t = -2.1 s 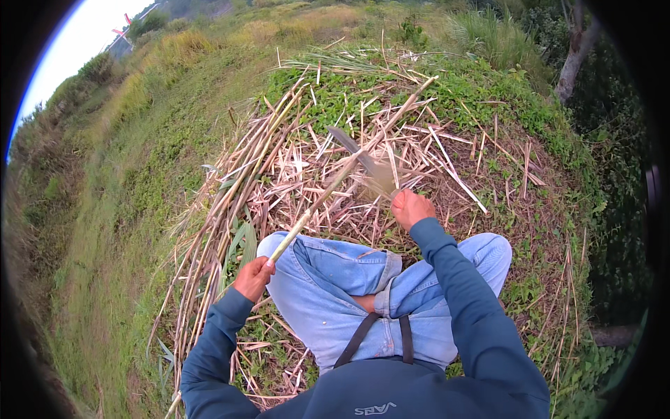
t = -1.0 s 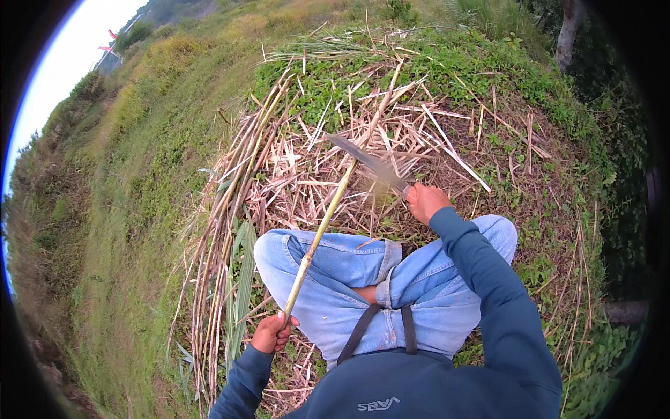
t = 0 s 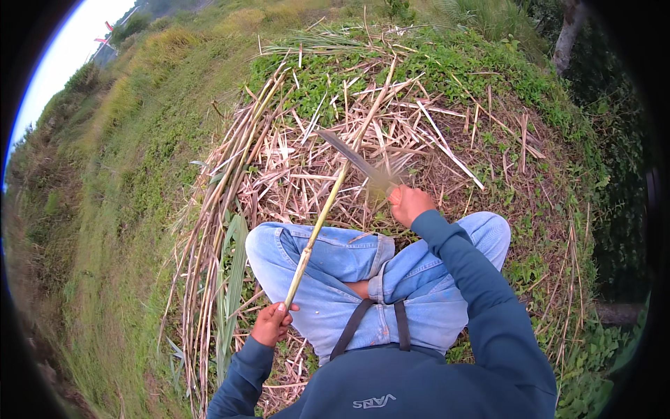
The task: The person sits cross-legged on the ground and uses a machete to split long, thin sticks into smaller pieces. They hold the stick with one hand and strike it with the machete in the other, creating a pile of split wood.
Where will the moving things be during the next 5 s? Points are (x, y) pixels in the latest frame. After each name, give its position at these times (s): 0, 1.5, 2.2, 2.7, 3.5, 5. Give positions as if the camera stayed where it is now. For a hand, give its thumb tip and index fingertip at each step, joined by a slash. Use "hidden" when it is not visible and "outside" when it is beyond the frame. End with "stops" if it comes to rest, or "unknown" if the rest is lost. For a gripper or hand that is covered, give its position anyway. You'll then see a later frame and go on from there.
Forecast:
machete with orange handle: (371, 172) (372, 171) (362, 198) (391, 153) (354, 134) (378, 138)
long pale cane stalk: (320, 222) (323, 221) (313, 227) (304, 221) (263, 222) (266, 218)
left hand: (282, 304)/(294, 307) (277, 311)/(291, 323) (269, 315)/(281, 326) (241, 330)/(252, 346) (216, 291)/(219, 297) (217, 287)/(211, 283)
right hand: (397, 210)/(401, 196) (410, 200)/(412, 191) (402, 208)/(405, 198) (413, 179)/(417, 173) (382, 153)/(391, 153) (398, 161)/(404, 158)

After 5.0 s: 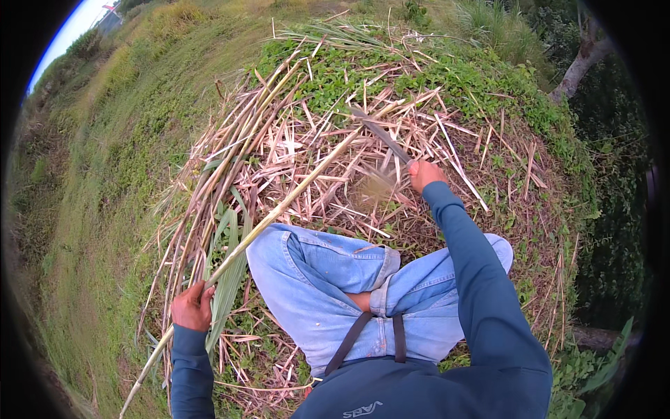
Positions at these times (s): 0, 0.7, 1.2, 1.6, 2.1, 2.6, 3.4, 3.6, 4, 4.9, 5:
machete with orange handle: (394, 147) (387, 185) (354, 235) (369, 221) (376, 211) (417, 170) (367, 227) (378, 197) (363, 217) (374, 209) (399, 181)
long pale cane stalk: (270, 218) (280, 251) (279, 259) (280, 266) (277, 267) (289, 235) (263, 248) (261, 265) (261, 267) (269, 272) (272, 270)
left hand: (211, 290)/(204, 283) (242, 318)/(232, 326) (239, 327)/(235, 341) (239, 329)/(243, 347) (235, 334)/(239, 351) (227, 327)/(225, 330) (212, 322)/(221, 333) (213, 335)/(224, 346) (216, 328)/(229, 338) (234, 331)/(242, 336) (233, 330)/(240, 336)
right hand: (411, 173)/(417, 170) (402, 213)/(407, 205) (388, 244)/(392, 234) (400, 228)/(402, 218) (398, 228)/(400, 222) (408, 203)/(414, 200) (385, 239)/(389, 229) (397, 223)/(401, 218) (393, 239)/(396, 228) (404, 229)/(408, 222) (410, 218)/(414, 212)

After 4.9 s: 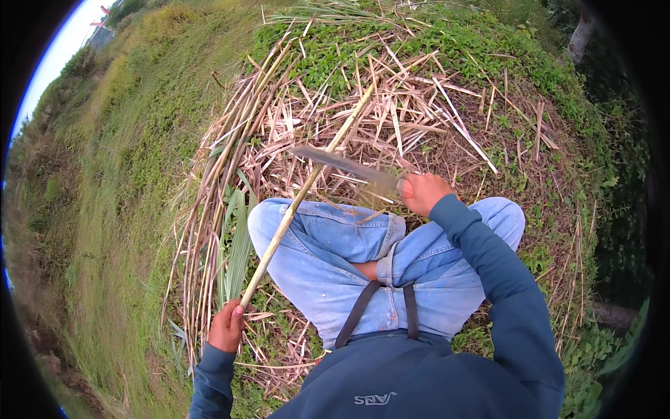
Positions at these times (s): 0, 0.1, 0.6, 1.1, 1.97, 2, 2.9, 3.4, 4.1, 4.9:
machete with orange handle: (366, 173) (388, 142) (349, 207) (374, 152) (370, 147) (376, 136) (378, 251) stops
long pale cane stalk: (272, 247) (275, 244) (273, 249) (275, 244) (276, 239) (275, 236) (242, 317) (238, 362) (251, 410) (275, 409)
left hand: (240, 307)/(249, 313) (239, 306)/(247, 312) (240, 309)/(249, 322) (238, 307)/(249, 321) (234, 304)/(246, 320) (233, 304)/(246, 321) (232, 352)/(226, 354) (254, 373)/(242, 375) (256, 404)/(254, 393) (281, 403)/(279, 400)
right hand: (406, 195)/(411, 188) (412, 183)/(417, 177) (394, 208)/(397, 197) (398, 190)/(404, 182) (400, 177)/(405, 170) (398, 177)/(403, 170) (373, 147)/(346, 122) (409, 79)/(409, 67) (275, 372)/(271, 364) (281, 369)/(267, 360)

